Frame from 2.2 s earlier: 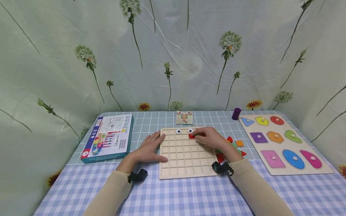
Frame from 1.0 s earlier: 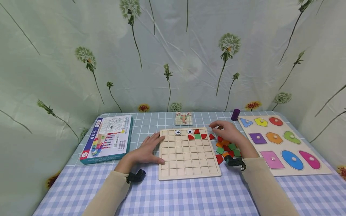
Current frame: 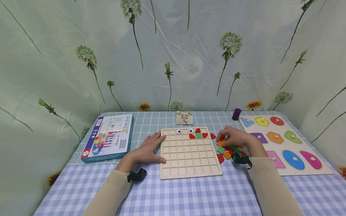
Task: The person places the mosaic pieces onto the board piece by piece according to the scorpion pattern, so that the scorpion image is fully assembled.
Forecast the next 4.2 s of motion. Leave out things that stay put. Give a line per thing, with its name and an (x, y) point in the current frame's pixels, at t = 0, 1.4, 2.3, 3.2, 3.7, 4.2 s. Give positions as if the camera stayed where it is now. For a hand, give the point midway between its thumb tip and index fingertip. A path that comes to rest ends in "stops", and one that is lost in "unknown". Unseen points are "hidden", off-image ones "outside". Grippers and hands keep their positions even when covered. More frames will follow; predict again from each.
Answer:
orange square tile: (220, 143) (208, 130) (193, 132) (185, 136) stops
right hand: (219, 145) (206, 130) (192, 133) (184, 137) (183, 137) (190, 129)

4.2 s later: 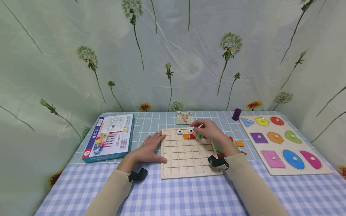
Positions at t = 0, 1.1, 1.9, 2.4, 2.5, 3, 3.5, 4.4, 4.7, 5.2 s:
red quarter-circle tile: hidden (213, 136) (213, 136) (213, 135) (213, 134) (211, 131) (210, 129) (196, 130) (190, 131) (182, 134)
right hand: (191, 129) (209, 129) (211, 136) (211, 135) (211, 135) (210, 131) (208, 129) (194, 130) (188, 130) (180, 132)

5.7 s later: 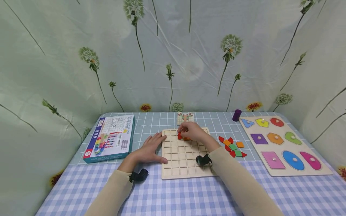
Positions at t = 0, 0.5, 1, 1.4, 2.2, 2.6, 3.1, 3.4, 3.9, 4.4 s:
right hand: (178, 134) (179, 135) (179, 137) (183, 133) (201, 129) (213, 128) (220, 131) (222, 133) (223, 138) (219, 139)

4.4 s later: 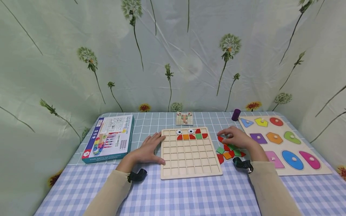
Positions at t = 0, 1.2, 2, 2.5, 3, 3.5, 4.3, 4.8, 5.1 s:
red quarter-circle tile: (220, 139) (220, 132) (219, 131) (212, 128) (201, 127) (190, 128) (174, 131) stops
right hand: (218, 139) (222, 132) (217, 131) (210, 127) (199, 127) (188, 127) (171, 129) stops

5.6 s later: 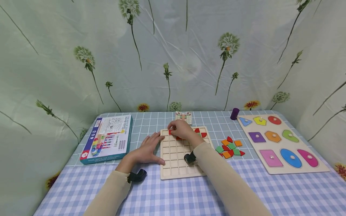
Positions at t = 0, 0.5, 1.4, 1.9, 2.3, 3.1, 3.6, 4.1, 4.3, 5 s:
right hand: (168, 131) (168, 131) (169, 131) (180, 131) (194, 128) (210, 133) (215, 141) (220, 143) (222, 143) (224, 144)

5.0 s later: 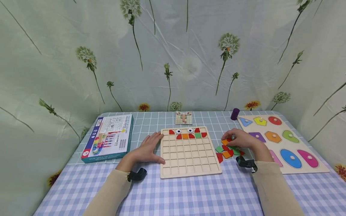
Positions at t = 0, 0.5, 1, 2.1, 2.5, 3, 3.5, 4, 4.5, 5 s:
orange square tile: (225, 142) (225, 141) (226, 140) (219, 134) (212, 130) (198, 134) (188, 139) (187, 141) stops
right hand: (224, 144) (223, 143) (223, 141) (217, 133) (209, 131) (198, 135) (188, 140) stops

